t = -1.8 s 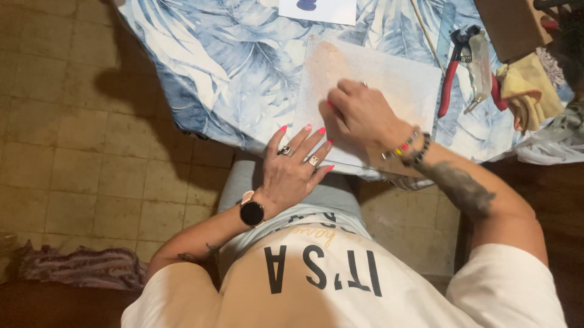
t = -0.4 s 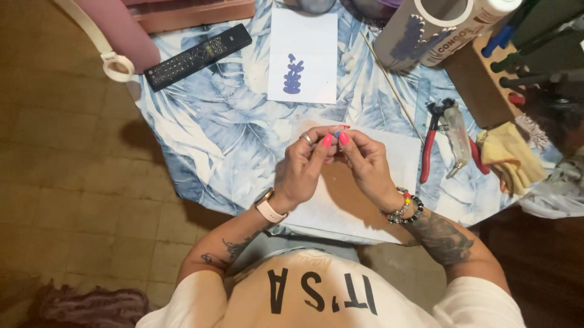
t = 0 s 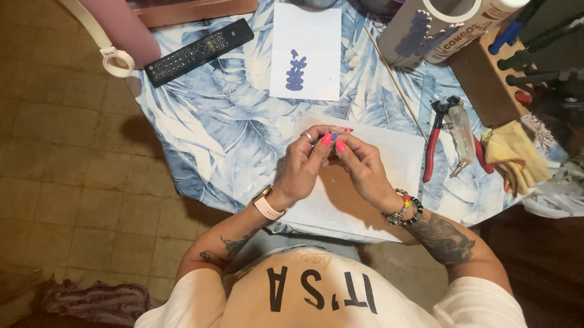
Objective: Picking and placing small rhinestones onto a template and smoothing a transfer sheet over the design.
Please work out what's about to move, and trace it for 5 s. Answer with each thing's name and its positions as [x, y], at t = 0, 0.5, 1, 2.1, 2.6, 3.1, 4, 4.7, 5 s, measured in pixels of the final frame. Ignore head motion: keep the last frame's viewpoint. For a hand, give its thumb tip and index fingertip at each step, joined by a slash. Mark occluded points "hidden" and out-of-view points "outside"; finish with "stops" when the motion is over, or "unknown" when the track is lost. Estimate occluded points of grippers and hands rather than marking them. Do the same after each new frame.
small blue mosaic tile piece: [334, 137] [329, 150] [325, 163] hidden [280, 152] [310, 172] [324, 158] [313, 151] [312, 154]
left hand: [327, 136]/[342, 130] [321, 145]/[330, 144] [321, 159]/[332, 157] [252, 99]/[277, 99] [270, 149]/[287, 149] [304, 172]/[318, 168] [316, 161]/[333, 162] [306, 147]/[319, 153] [307, 152]/[317, 157]
right hand: [337, 142]/[322, 143] [332, 161]/[340, 147] [326, 172]/[336, 156] [317, 148]/[312, 140] [330, 199]/[334, 182] [333, 191]/[336, 181] [329, 162]/[329, 155] [318, 159]/[321, 141] [310, 161]/[314, 147]

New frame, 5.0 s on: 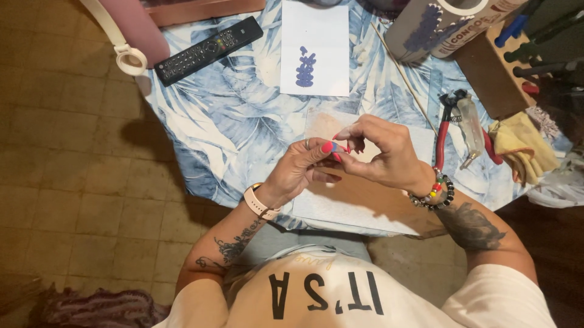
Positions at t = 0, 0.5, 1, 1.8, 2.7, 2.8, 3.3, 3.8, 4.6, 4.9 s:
small blue mosaic tile piece: [335, 147] [331, 147] [319, 64] [308, 48] [306, 49] [306, 49] [306, 49] [303, 42] hidden hidden
left hand: [328, 145]/[337, 151] [324, 143]/[334, 149] [285, 80]/[283, 78] [278, 87]/[278, 81] [277, 91]/[279, 83] stops
right hand: [335, 153]/[340, 138] [329, 148]/[334, 138] [321, 71]/[324, 59] [309, 53]/[308, 43] [307, 54]/[307, 45] [307, 54]/[307, 45] [308, 52]/[307, 45] [303, 45]/[305, 43] [298, 40]/[305, 43] [303, 29]/[304, 30]

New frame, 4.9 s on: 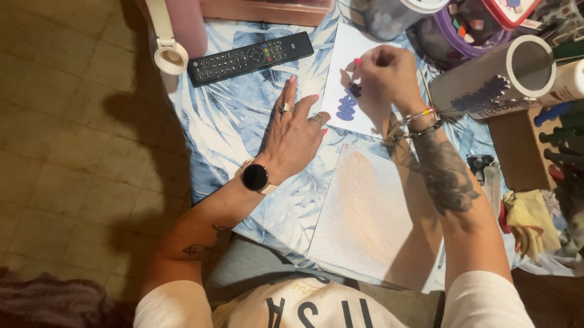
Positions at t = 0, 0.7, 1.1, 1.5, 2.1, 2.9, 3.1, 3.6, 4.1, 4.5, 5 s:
small blue mosaic tile piece: hidden hidden hidden hidden hidden hidden hidden [392, 184] [408, 227] [423, 267] [414, 265]
left hand: [324, 129]/[327, 117] [324, 130]/[327, 118] [323, 130]/[326, 118] [323, 130]/[326, 118] [324, 130]/[326, 117] [320, 129]/[324, 119] [319, 128]/[324, 119] [369, 178]/[381, 161] [420, 262]/[428, 247] [430, 280]/[433, 270] [417, 275]/[428, 269]
right hand: [362, 64]/[363, 67] [352, 80]/[357, 80] [349, 80]/[356, 82] [351, 77]/[357, 84] [351, 79]/[360, 84] [341, 123]/[343, 123] [337, 144]/[337, 138] [438, 155]/[387, 153] [472, 231]/[422, 203] [458, 257]/[425, 221] [417, 251]/[395, 254]

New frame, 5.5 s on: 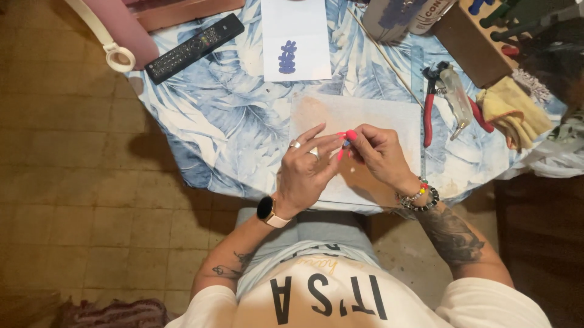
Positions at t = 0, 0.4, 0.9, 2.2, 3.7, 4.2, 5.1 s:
left hand: [341, 154]/[344, 141] [338, 154]/[341, 148] [338, 155]/[339, 144] [337, 216]/[332, 171] [338, 216]/[333, 171] [344, 173]/[334, 145] [332, 201]/[325, 165]
right hand: [349, 133]/[347, 149] [343, 135]/[346, 155] [339, 146]/[343, 164] [379, 181]/[380, 183] [389, 154]/[394, 157] [348, 148]/[348, 168] [346, 158]/[350, 156]

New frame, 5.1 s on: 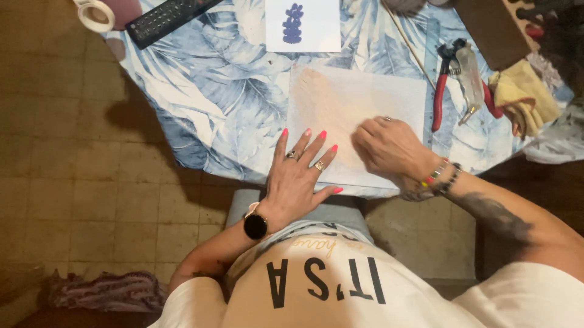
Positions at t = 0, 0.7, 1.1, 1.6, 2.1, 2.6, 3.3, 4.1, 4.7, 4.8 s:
small blue mosaic tile piece: hidden hidden [363, 146] [359, 144] [357, 145] [355, 148] hidden hidden [351, 141] [352, 142]
left hand: [342, 187]/[336, 149] [346, 173]/[340, 141] [354, 158]/[358, 138] [357, 150]/[360, 138] [354, 157]/[352, 142] [351, 155]/[352, 145] [341, 180]/[334, 151] [342, 187]/[331, 153] [345, 150]/[348, 137] [348, 151]/[349, 141]
right hand: [357, 141]/[362, 140] [391, 153]/[396, 152] [365, 142]/[365, 153] [363, 139]/[359, 148] [359, 140]/[356, 153] [359, 143]/[356, 153] [384, 153]/[386, 155] [363, 158]/[368, 152] [357, 142]/[360, 151] [359, 141]/[361, 151]

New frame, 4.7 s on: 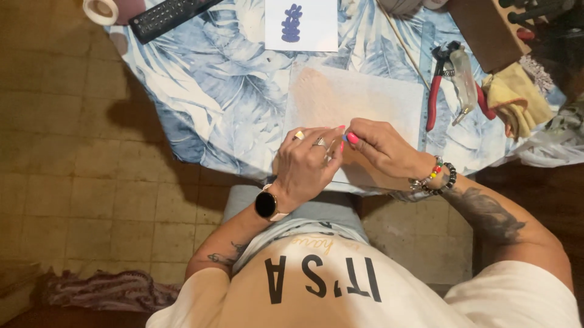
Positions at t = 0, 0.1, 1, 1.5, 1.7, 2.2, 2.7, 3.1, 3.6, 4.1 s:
small blue mosaic tile piece: [346, 138] [346, 138] hidden hidden hidden hidden [355, 106] [346, 113] [344, 116] hidden
left hand: [339, 146]/[343, 133] [342, 147]/[344, 137] [341, 176]/[329, 143] [340, 184]/[326, 141] [341, 188]/[326, 143] [337, 189]/[323, 145] [342, 137]/[336, 99] [336, 126]/[345, 103] [339, 129]/[343, 116] [338, 174]/[333, 148]
right hand: [352, 138]/[354, 147] [353, 137]/[355, 147] [344, 138]/[348, 139] [352, 151]/[360, 151] [367, 155]/[370, 152] [322, 132]/[331, 130] [358, 107]/[361, 113] [349, 108]/[345, 124] [348, 109]/[349, 130] [376, 141]/[381, 143]

